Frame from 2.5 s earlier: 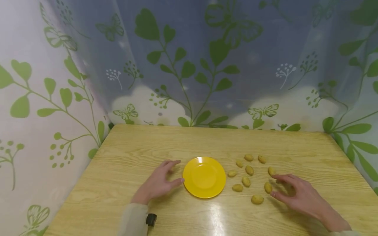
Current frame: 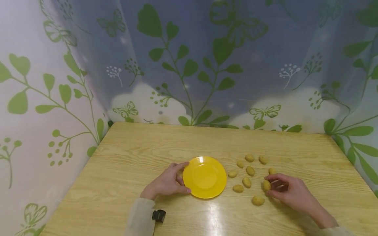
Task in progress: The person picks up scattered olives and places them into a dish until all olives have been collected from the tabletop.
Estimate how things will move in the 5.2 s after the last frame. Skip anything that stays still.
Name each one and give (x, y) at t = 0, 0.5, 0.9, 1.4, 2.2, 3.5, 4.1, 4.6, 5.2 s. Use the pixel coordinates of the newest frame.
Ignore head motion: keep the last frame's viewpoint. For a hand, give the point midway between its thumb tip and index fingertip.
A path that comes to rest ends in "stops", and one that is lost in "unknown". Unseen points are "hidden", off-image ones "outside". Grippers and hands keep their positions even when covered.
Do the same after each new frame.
yellow-green olive: (267, 186) (262, 181) (257, 180) (248, 178) (232, 181) (212, 184) stops
right hand: (261, 182) (258, 179) (253, 178) (244, 176) (230, 179) (210, 182) (208, 183) (208, 184) (214, 181)

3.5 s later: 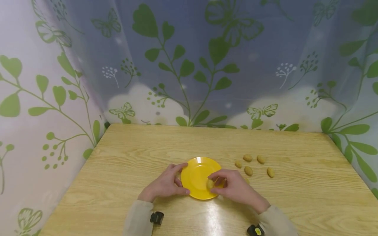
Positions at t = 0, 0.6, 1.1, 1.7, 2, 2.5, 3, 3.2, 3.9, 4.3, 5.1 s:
right hand: (208, 182) (206, 184) (206, 185) (212, 181) (218, 179) (231, 176) (243, 178) (247, 180) (256, 190) (255, 194) (254, 196)

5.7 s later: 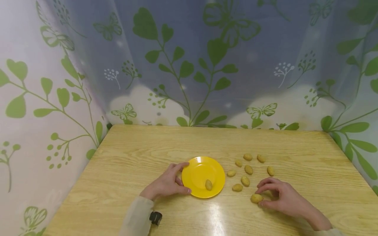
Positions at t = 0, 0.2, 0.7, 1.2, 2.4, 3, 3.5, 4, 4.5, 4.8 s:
yellow-green olive: (256, 198) (257, 196) (255, 187) (247, 181) (224, 178) (217, 181) (214, 183) stops
right hand: (254, 195) (254, 193) (252, 185) (244, 179) (224, 176) (216, 179) (213, 181) (211, 182) (215, 181) (220, 179)

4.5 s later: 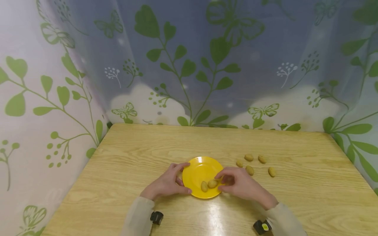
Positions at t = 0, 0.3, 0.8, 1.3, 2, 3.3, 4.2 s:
right hand: (215, 181) (220, 179) (229, 177) (238, 175) (244, 177) stops

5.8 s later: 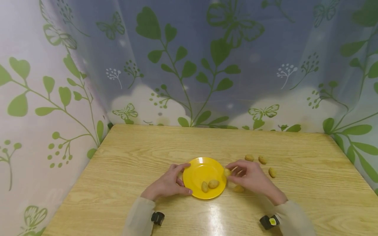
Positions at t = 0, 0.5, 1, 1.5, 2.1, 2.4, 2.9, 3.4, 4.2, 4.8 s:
yellow-green olive: (227, 173) (218, 172) (209, 175) (202, 178) (199, 180) (200, 182) stops
right hand: (225, 171) (216, 171) (207, 173) (200, 176) (198, 179) (198, 181) (200, 179) (207, 173) (223, 170) (231, 172)

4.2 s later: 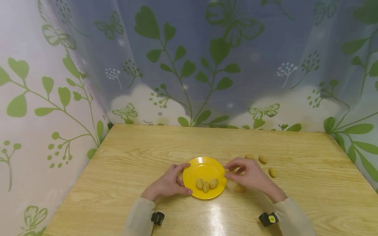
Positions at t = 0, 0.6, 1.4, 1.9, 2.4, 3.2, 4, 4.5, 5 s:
yellow-green olive: (239, 189) (239, 189) (239, 189) (239, 189) (239, 189) (239, 189) (240, 184) (235, 179) (225, 175)
right hand: (223, 169) (231, 172) (240, 181) (240, 182) (239, 184) (238, 185) (240, 181) (235, 178) (225, 173)

